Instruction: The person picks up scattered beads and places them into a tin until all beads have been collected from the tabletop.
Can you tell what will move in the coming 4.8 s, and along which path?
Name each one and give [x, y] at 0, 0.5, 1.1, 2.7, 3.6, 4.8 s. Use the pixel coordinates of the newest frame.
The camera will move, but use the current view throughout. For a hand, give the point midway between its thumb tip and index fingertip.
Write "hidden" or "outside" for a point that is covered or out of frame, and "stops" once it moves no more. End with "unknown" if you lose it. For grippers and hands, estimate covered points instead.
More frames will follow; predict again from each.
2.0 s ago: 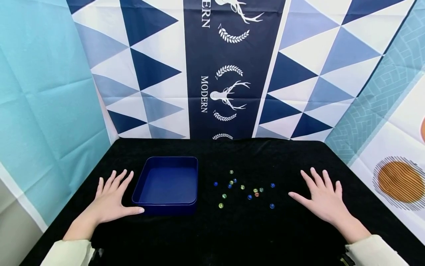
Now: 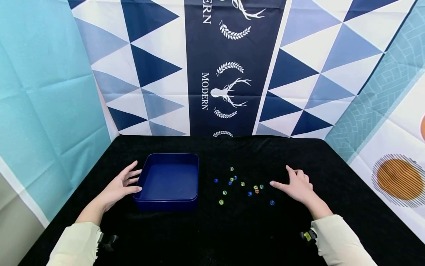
blue glass marble: [273, 183] [273, 183] [273, 181] [275, 174] [265, 169] [254, 167]
right hand: [287, 174] [280, 179] [279, 181] [281, 175] [272, 170] [261, 169]

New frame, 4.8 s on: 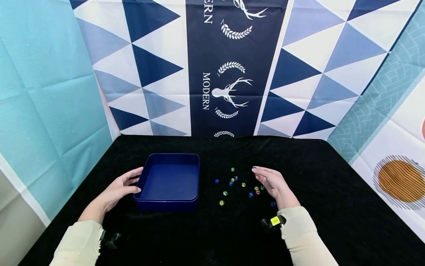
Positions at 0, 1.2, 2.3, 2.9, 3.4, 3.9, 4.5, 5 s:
blue glass marble: [254, 168] [242, 170] [233, 171] [229, 171] [222, 168] [212, 164] [200, 164] [192, 164]
right hand: [262, 169] [247, 171] [237, 172] [231, 171] [224, 167] [215, 164] [202, 162] [192, 164]

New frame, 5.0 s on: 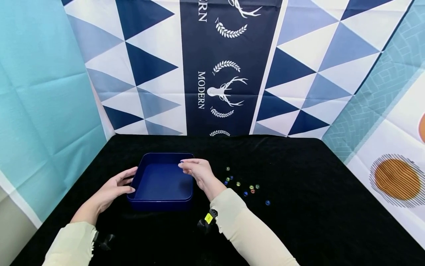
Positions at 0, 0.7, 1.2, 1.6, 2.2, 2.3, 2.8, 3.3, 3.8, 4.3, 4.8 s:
blue glass marble: [181, 162] [149, 192] stops
right hand: [187, 163] [180, 163] [185, 167] [189, 169] [198, 175] [200, 176] [210, 181] [219, 187] [229, 189] [241, 188] [253, 186]

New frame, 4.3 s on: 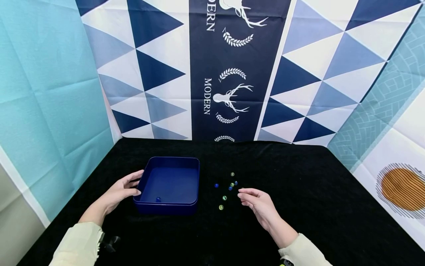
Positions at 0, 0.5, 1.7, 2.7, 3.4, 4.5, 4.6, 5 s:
blue glass marble: [272, 209] [272, 209] [272, 209] [272, 209] [272, 208] [257, 199] [255, 197] [247, 194]
right hand: [245, 193] [257, 191] [277, 193] [281, 206] [277, 210] [263, 200] [261, 199] [253, 196]

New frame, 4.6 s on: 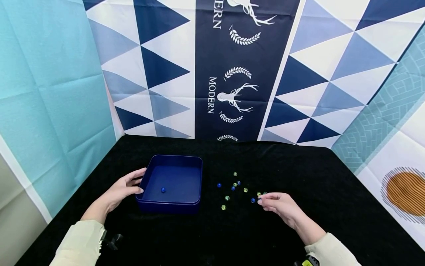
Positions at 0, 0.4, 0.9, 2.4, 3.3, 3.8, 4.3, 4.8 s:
blue glass marble: [260, 199] [251, 196] [244, 193] [218, 182] [202, 175] [192, 173] [184, 172] [179, 169]
right hand: [265, 201] [257, 198] [250, 195] [224, 184] [207, 177] [197, 174] [190, 172] [185, 169]

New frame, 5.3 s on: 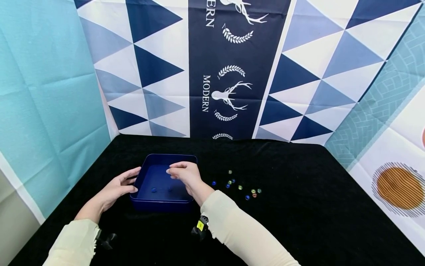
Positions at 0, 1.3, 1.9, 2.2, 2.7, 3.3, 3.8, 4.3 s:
right hand: [175, 168] [192, 178] [202, 182] [210, 186] [227, 188] [242, 185] [255, 184] [270, 178]

